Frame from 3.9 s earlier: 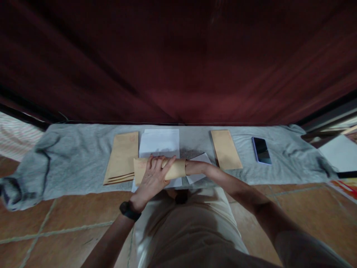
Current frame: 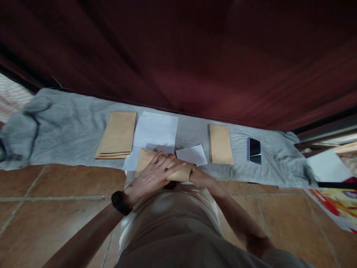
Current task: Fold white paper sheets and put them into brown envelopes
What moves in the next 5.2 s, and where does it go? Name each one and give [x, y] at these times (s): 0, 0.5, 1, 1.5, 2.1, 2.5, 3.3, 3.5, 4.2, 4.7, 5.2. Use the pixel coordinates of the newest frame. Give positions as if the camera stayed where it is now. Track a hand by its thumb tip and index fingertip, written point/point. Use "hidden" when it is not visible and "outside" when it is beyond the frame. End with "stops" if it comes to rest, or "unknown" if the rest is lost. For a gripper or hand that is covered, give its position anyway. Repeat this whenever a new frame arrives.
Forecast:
brown envelope: [164, 167] [160, 161] [160, 158] [160, 157] [166, 160] [161, 156] [155, 156] stops
folded white paper sheet: [191, 156] [191, 156] [191, 156] [191, 156] [191, 156] [191, 156] [192, 156] [192, 157] [192, 158] [194, 158] [199, 154]
left hand: [168, 177]/[184, 163] [165, 173]/[180, 156] [165, 169]/[179, 152] [166, 167]/[178, 150] [169, 172]/[180, 152] [166, 166]/[176, 148] [161, 163]/[170, 145] stops

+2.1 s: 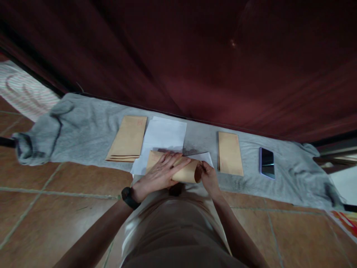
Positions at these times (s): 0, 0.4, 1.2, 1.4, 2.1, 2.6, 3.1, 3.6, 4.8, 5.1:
brown envelope: [174, 166] [170, 162] [163, 161] [163, 161] [163, 161] [163, 161] [163, 161] [163, 159] stops
folded white paper sheet: [199, 160] [199, 160] [198, 164] [198, 164] [198, 165] [200, 166] [206, 162] [204, 165] [210, 167] [207, 166]
left hand: [176, 178]/[189, 160] [173, 172]/[184, 155] [168, 169]/[178, 151] [169, 169]/[178, 151] [168, 169]/[178, 151] [168, 169]/[178, 151] [168, 169]/[178, 151] [169, 168]/[181, 150] [186, 172]/[194, 146] [175, 175]/[184, 150]
right hand: [198, 166]/[195, 167] [201, 164]/[198, 159] [204, 169]/[213, 157] [204, 168]/[212, 158] [206, 167]/[211, 161] [210, 167]/[211, 167] [218, 166]/[215, 165] [215, 168]/[212, 169] [220, 170]/[217, 169] [216, 169]/[214, 168]

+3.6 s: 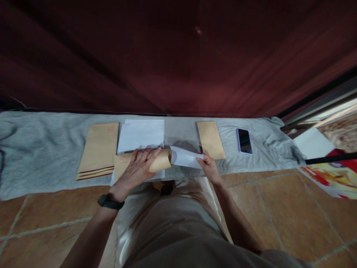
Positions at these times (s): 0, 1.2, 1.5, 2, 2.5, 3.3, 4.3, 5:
brown envelope: [143, 163] [146, 160] [145, 161] [146, 160] [144, 160] [148, 159] [152, 160] [154, 159]
folded white paper sheet: [187, 158] [193, 158] [190, 159] [188, 159] [185, 160] [182, 159] stops
left hand: [153, 171]/[160, 149] [170, 169]/[173, 143] [161, 176]/[165, 149] [162, 171]/[166, 145] [161, 172]/[167, 146] [165, 170]/[170, 146] [169, 172]/[173, 148] [170, 171]/[176, 148]
right hand: [197, 159]/[195, 160] [202, 160]/[200, 159] [198, 159]/[197, 159] [197, 158]/[196, 159] [194, 159]/[193, 160] [194, 158]/[193, 161] [184, 160]/[182, 162] [184, 163]/[180, 164]

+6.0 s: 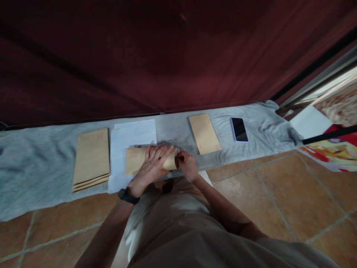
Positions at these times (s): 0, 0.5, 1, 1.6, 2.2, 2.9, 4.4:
brown envelope: [151, 160] [153, 160] [152, 159] [161, 148] [175, 138] [175, 143] [174, 143]
left hand: [167, 169]/[172, 147] [168, 169]/[172, 147] [167, 169]/[172, 148] [167, 165]/[168, 146] [173, 155]/[167, 148] [171, 160]/[167, 150] [182, 142]/[184, 133]
right hand: [180, 160]/[177, 159] [180, 159]/[180, 152] [180, 160]/[177, 160] [181, 156]/[180, 155] [181, 156]/[183, 158] [185, 164]/[185, 167] [186, 156]/[183, 149]

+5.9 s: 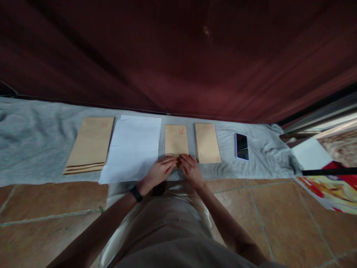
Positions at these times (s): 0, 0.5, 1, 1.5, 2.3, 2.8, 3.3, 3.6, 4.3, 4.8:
left hand: [174, 165]/[179, 162] [182, 144]/[185, 138] [180, 167]/[183, 157] [175, 166]/[180, 160] [160, 164]/[165, 155] [153, 174]/[159, 163] [169, 165]/[165, 156] [177, 160]/[174, 160] [166, 140]/[166, 131] [177, 142]/[178, 133]
right hand: [182, 165]/[177, 158] [184, 168]/[179, 162] [185, 166]/[181, 160] [183, 166]/[179, 162] [183, 165]/[179, 163] [183, 164]/[179, 163] [185, 162]/[181, 163] [186, 163]/[182, 161] [192, 157]/[191, 155] [185, 165]/[184, 161]

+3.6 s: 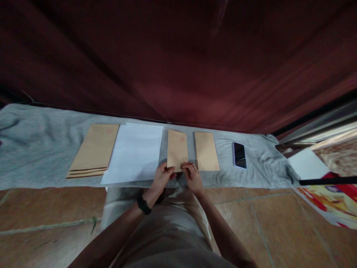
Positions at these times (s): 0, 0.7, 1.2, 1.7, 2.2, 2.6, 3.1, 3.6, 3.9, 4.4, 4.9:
left hand: [177, 167]/[175, 167] [168, 147]/[168, 138] [177, 149]/[179, 141] [184, 162]/[186, 154] [189, 178]/[193, 169] [187, 184]/[189, 168] [178, 162]/[180, 158] [173, 172]/[169, 163] [170, 181]/[174, 171] [169, 175]/[172, 175] [169, 177]/[173, 175]
right hand: [186, 170]/[182, 168] [192, 164]/[191, 162] [185, 172]/[184, 168] [186, 173]/[185, 170] [188, 173]/[185, 172] [186, 173]/[184, 170] [186, 169]/[180, 162] [180, 178]/[175, 175] [179, 178]/[175, 175] [180, 173]/[177, 170] [178, 185]/[172, 177]

